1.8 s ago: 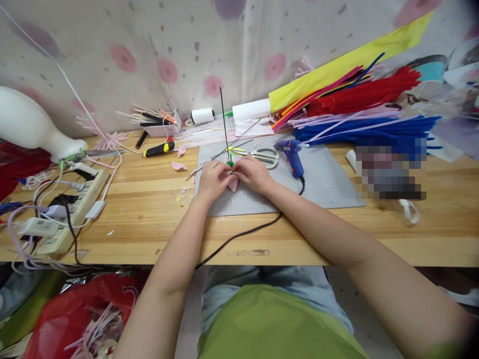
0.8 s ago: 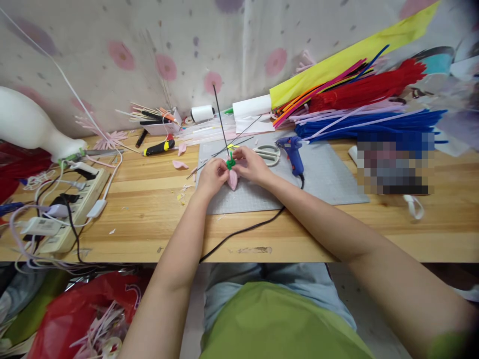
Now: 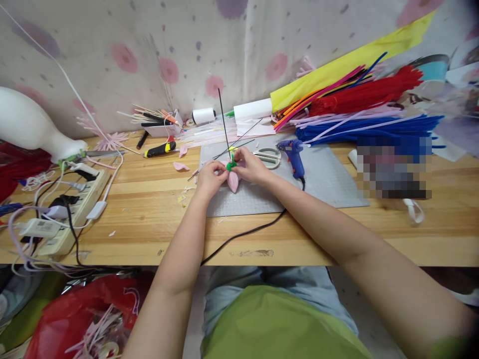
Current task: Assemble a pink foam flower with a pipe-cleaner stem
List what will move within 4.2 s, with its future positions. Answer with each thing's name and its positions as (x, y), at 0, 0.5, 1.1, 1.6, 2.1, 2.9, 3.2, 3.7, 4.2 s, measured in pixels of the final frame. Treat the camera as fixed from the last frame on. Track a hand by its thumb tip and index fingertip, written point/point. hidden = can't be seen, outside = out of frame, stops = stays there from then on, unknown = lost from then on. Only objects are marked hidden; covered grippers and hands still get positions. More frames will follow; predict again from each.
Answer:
left hand: (227, 172)/(226, 172) (227, 173)/(227, 173) (229, 172)/(230, 172) (228, 170)/(225, 171) (228, 170)/(225, 169) (234, 167)/(234, 163) (233, 160)/(231, 162) (237, 162)/(236, 163) (239, 162)/(238, 164)
right hand: (233, 169)/(235, 160) (234, 170)/(237, 160) (234, 169)/(239, 159) (234, 168)/(239, 159) (234, 168)/(238, 159) (237, 168)/(231, 144) (240, 167)/(240, 139) (245, 167)/(239, 153) (246, 171)/(238, 157)

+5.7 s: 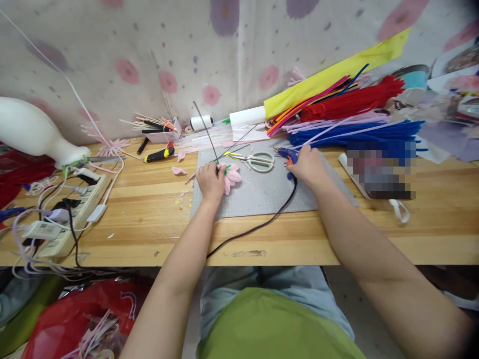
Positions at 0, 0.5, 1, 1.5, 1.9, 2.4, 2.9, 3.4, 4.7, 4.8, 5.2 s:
blue hot glue gun: (290, 156) (292, 154) (282, 139) (262, 164) (258, 168) (257, 169) (260, 168) (261, 167) (284, 143) (283, 145) (281, 150)
right hand: (284, 166)/(299, 151) (286, 163)/(294, 166) (272, 159)/(278, 148) (254, 174)/(257, 171) (251, 175)/(255, 170) (251, 176)/(253, 169) (252, 174)/(257, 172) (253, 174)/(258, 171) (276, 151)/(285, 150) (275, 153)/(285, 150) (259, 164)/(262, 165)

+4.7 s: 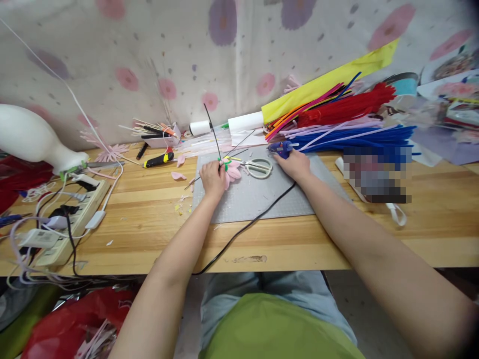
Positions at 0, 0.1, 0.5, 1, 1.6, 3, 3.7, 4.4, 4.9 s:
left hand: (223, 166)/(223, 168) (223, 167)/(223, 169) (224, 169)/(225, 172) (225, 169)/(225, 172) (225, 169)/(225, 171) (225, 169)/(226, 168) (225, 178)/(226, 170) stops
right hand: (275, 156)/(283, 154) (274, 158)/(284, 155) (258, 169)/(261, 170) (232, 163)/(234, 168) (232, 169)/(233, 170) (230, 172)/(230, 173) (230, 171)/(231, 163) (246, 175)/(250, 176) (245, 170)/(255, 178)

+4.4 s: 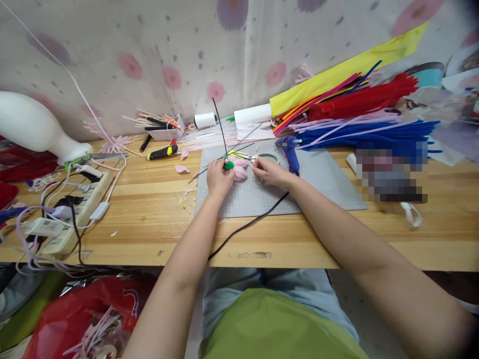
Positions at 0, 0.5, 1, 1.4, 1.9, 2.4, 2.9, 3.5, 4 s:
pink flower with green base and wire stem: (232, 169) (232, 168) (232, 168) (232, 167) (232, 165) (220, 160) (232, 165) (237, 170) (238, 170)
left hand: (229, 170)/(229, 163) (229, 170)/(229, 164) (230, 170)/(229, 164) (230, 170)/(229, 164) (232, 171)/(233, 164) (220, 162)/(215, 158) (231, 169)/(223, 159) (238, 170)/(232, 157) (237, 172)/(232, 160)
right hand: (251, 169)/(255, 171) (250, 163)/(260, 172) (245, 168)/(240, 160) (245, 171)/(236, 164) (254, 158)/(253, 160) (257, 156)/(257, 158) (244, 163)/(243, 152) (244, 168)/(234, 154) (257, 157)/(252, 157)

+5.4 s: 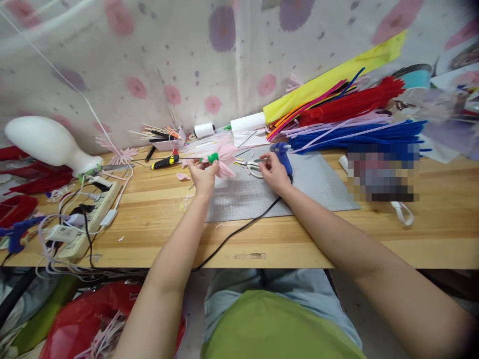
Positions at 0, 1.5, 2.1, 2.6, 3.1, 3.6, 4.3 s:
pink flower with green base and wire stem: (216, 158) (233, 177) (236, 180) (236, 180) (230, 173) (224, 165) (228, 172)
left hand: (216, 161)/(201, 156) (230, 178)/(221, 166) (235, 182)/(228, 168) (232, 182)/(227, 168) unknown
right hand: (259, 165)/(258, 160) (248, 170)/(246, 159) (240, 179)/(232, 165) (252, 172)/(248, 171) (256, 165)/(256, 161) (251, 165)/(253, 170) (250, 163)/(254, 171)

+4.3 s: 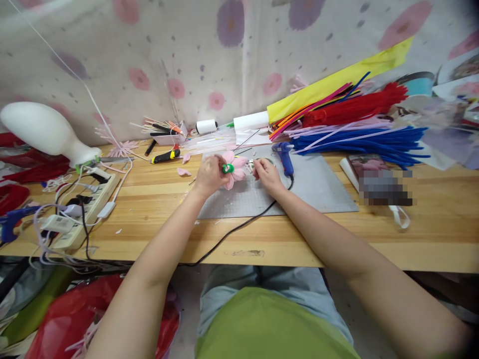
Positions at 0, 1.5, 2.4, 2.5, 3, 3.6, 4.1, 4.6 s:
pink flower with green base and wire stem: (230, 169) (239, 172) stops
left hand: (224, 175)/(224, 163) (236, 179)/(236, 170) (235, 175)/(237, 169) (234, 175)/(237, 168) (235, 174)/(237, 167) (238, 177)/(240, 165) (218, 168)/(213, 156) (238, 170)/(243, 179)
right hand: (252, 161)/(255, 169) (243, 174)/(249, 157) (246, 173)/(249, 158) (246, 173)/(249, 158) (246, 172)/(249, 158) (246, 169)/(251, 162) (248, 169)/(252, 158) (249, 174)/(248, 155)

